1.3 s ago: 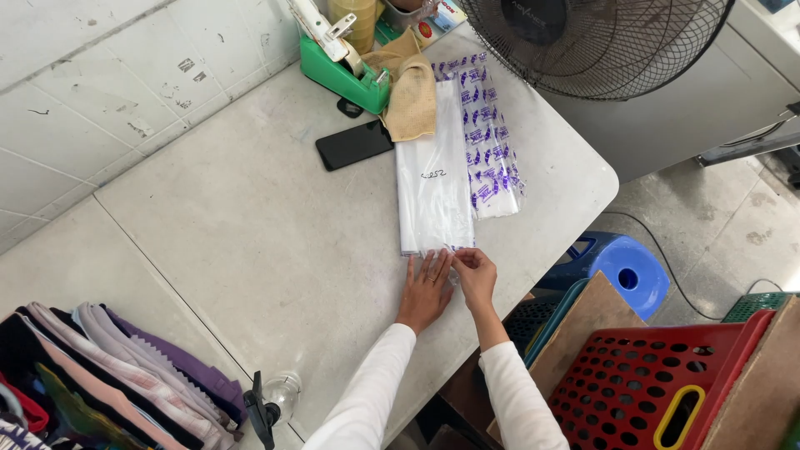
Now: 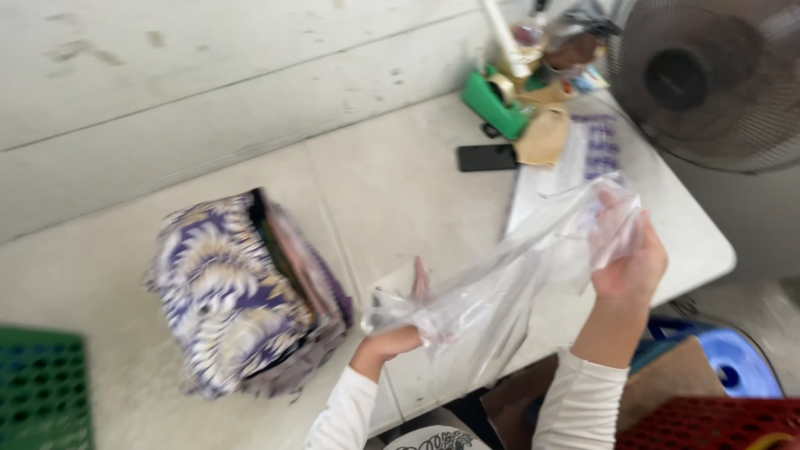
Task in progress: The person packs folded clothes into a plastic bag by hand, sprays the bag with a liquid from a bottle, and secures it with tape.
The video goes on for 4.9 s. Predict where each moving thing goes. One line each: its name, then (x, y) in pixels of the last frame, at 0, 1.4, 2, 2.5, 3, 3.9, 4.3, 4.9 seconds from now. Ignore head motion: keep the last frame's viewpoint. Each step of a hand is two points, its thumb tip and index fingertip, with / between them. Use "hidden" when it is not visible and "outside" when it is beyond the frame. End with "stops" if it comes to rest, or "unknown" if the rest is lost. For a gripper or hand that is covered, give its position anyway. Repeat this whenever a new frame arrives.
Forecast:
clear plastic bag: (512, 275) outside outside outside outside outside outside outside
clear spray bottle with black trigger: (388, 315) (388, 315) (388, 315) (388, 315) (388, 315) (388, 315) (373, 322) outside
left hand: (439, 324)/(430, 266) (41, 380)/(52, 398) (11, 413)/(25, 447) outside outside outside outside outside/(4, 363)
right hand: (646, 210)/(605, 193) outside/(20, 419) (148, 317)/(147, 325) outside (51, 388)/(32, 377) (380, 282)/(370, 260) (354, 340)/(375, 286) outside/(77, 445)

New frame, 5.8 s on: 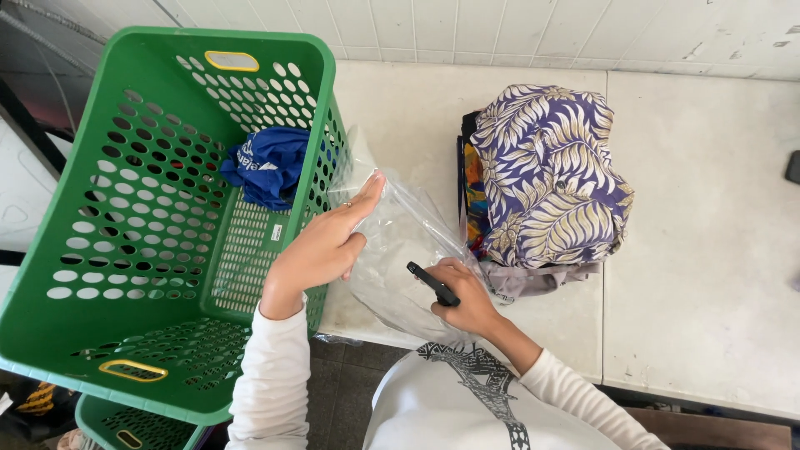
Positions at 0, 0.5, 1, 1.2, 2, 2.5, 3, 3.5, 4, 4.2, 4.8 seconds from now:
clear plastic bag: (400, 250) (413, 265) (474, 303) (489, 324) (503, 374) (477, 324) (493, 219) (496, 14) (497, 73) (488, 78) (497, 111)
clear spray bottle with black trigger: (438, 290) (454, 304) (553, 333) (662, 292) (693, 274) stops
left hand: (351, 243)/(390, 182) (366, 257)/(403, 193) (429, 281)/(442, 219) (455, 285)/(460, 230) (544, 334)/(548, 283) (448, 438)/(428, 422) (403, 273)/(401, 279) outside (467, 117)/(464, 132) (468, 116)/(474, 136) (455, 155)/(463, 160)
right hand: (439, 307)/(426, 285) (453, 321)/(441, 295) (538, 342)/(529, 303) (650, 289)/(656, 257) (554, 335)/(557, 289) (570, 223)/(553, 225) (614, 155)/(616, 156) (647, 2)/outside (563, 116)/(554, 116) (559, 142)/(551, 140) (570, 179)/(564, 185)

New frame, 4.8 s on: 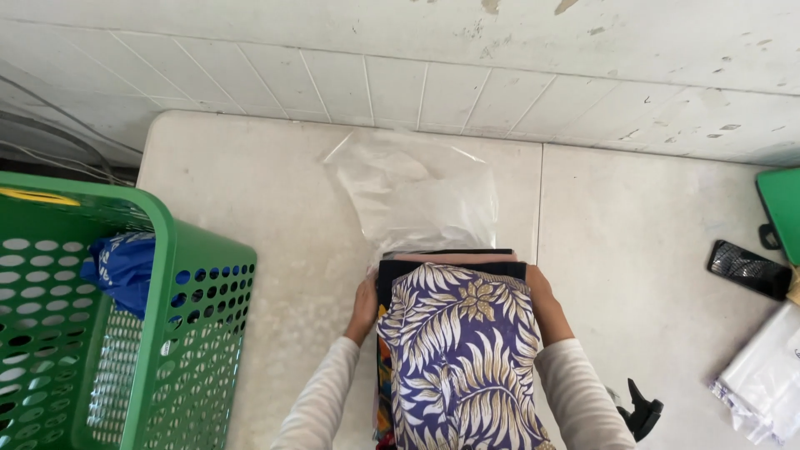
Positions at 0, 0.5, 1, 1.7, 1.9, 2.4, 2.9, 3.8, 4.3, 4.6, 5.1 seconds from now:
clear plastic bag: (422, 198) (432, 203) (433, 209) (441, 206) (442, 206) (444, 221) (444, 223) (441, 236) (447, 239) (457, 240) (448, 235)
left hand: (371, 268)/(383, 262) (370, 276)/(372, 276) (393, 269)/(391, 272) (414, 268)/(412, 276) (423, 264)/(418, 281) (442, 299)/(417, 313) (453, 318)/(428, 310) (433, 356)/(415, 363) (442, 394)/(425, 382) (445, 385)/(425, 398) (376, 328)/(372, 299)
right hand: (503, 270)/(498, 272) (528, 271)/(523, 279) (511, 259)/(517, 258) (521, 256)/(507, 274) (511, 278)/(506, 282) (502, 305)/(511, 315) (504, 323)/(508, 306) (482, 350)/(500, 351) (497, 383)/(503, 366) (498, 376)/(505, 382) (514, 322)/(516, 300)

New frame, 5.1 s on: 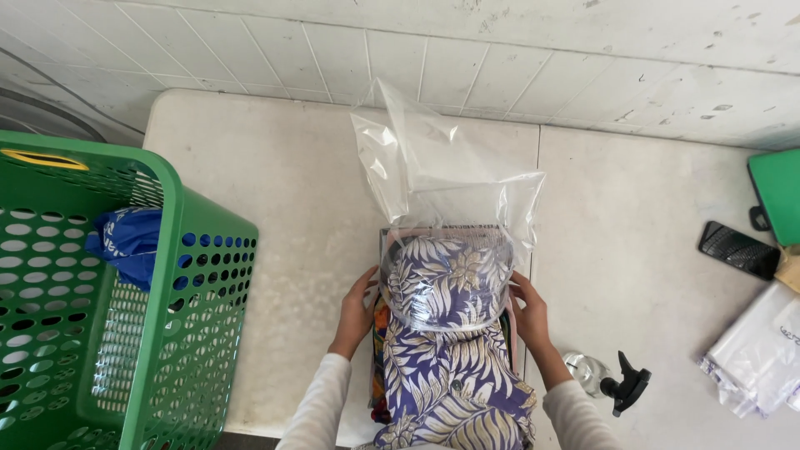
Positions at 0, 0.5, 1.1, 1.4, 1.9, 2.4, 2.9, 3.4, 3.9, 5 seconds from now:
clear plastic bag: (448, 206) (444, 201) (450, 237) (448, 254) (450, 268) (453, 292) (458, 315) (454, 312) (456, 309) (457, 324)
stack of folded clothes with purple leaf print: (450, 340) (450, 340) (455, 359) (458, 376) (460, 388) stops
left hand: (377, 295)/(373, 267) (373, 276)/(373, 266) (395, 315)/(382, 301) (397, 354)/(380, 327) (379, 358)/(382, 349) (411, 393)/(413, 384) outside/(415, 435) (397, 328)/(371, 305) (390, 370)/(393, 340) (389, 325)/(412, 344)
right hand: (510, 291)/(513, 270) (500, 280)/(506, 278) (504, 299)/(509, 298) (506, 311)/(512, 308) (513, 356)/(519, 351) (511, 393)/(502, 382) (489, 431)/(507, 421) (533, 330)/(537, 319) (531, 370)/(509, 361) (522, 333)/(503, 338)

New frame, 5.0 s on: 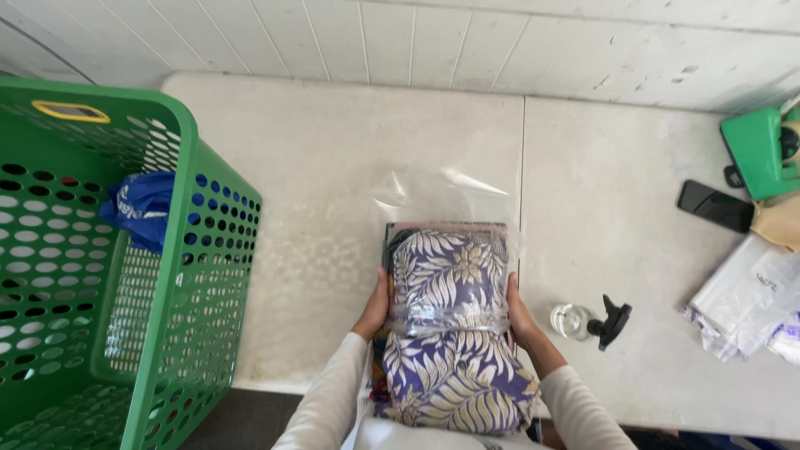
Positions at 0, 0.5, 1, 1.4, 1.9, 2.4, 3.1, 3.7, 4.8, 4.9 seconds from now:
clear plastic bag: (448, 256) (445, 246) (445, 254) (448, 262) (445, 269) (446, 269) (445, 276) stops
left hand: (385, 257)/(407, 283) (448, 292)/(443, 238) (365, 271)/(376, 259) (389, 258)/(398, 270) (447, 295)/(449, 252) (368, 256)/(374, 246) (387, 264)/(385, 276) (373, 323)/(376, 297) (394, 306)/(390, 295) (392, 310)/(385, 302)
right hand: (507, 257)/(492, 276) (462, 284)/(460, 236) (538, 262)/(526, 259) (509, 275)/(492, 292) (456, 292)/(449, 253) (531, 270)/(522, 266) (507, 294)/(500, 297) (501, 326)/(503, 302) (492, 300)/(497, 290) (495, 305)/(502, 291)

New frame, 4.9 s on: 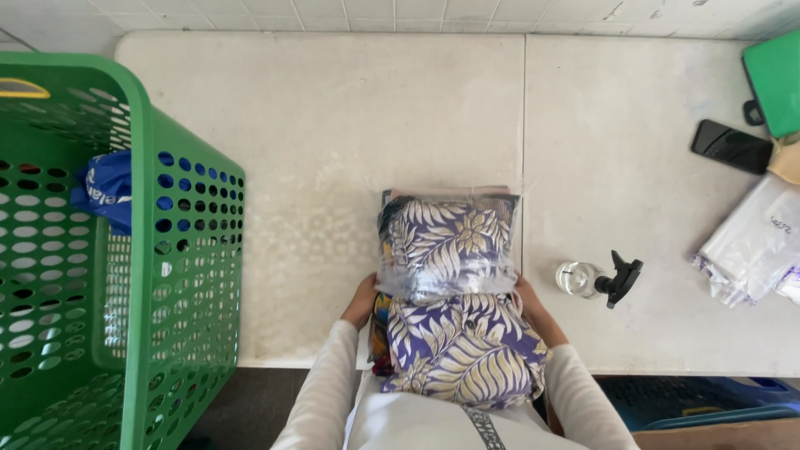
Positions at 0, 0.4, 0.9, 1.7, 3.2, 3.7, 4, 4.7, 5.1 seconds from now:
clear plastic bag: (448, 244) (449, 248) (449, 250) (450, 274) (451, 302) (449, 302) (450, 298) (452, 295) (455, 292)
left hand: (396, 279)/(388, 269) (376, 311)/(376, 286) (397, 305)/(401, 308) (423, 360)/(412, 361) (436, 403)/(435, 408) (423, 397)/(428, 414) (435, 400)/(436, 409) (374, 329)/(378, 305) (383, 321)/(387, 311)
right hand: (503, 267)/(509, 251) (514, 297)/(519, 283) (508, 302)/(506, 307) (496, 346)/(499, 348) (490, 417)/(506, 407) (507, 351)/(503, 343) (511, 365)/(513, 355) (514, 340)/(511, 315) (509, 331)/(513, 312)

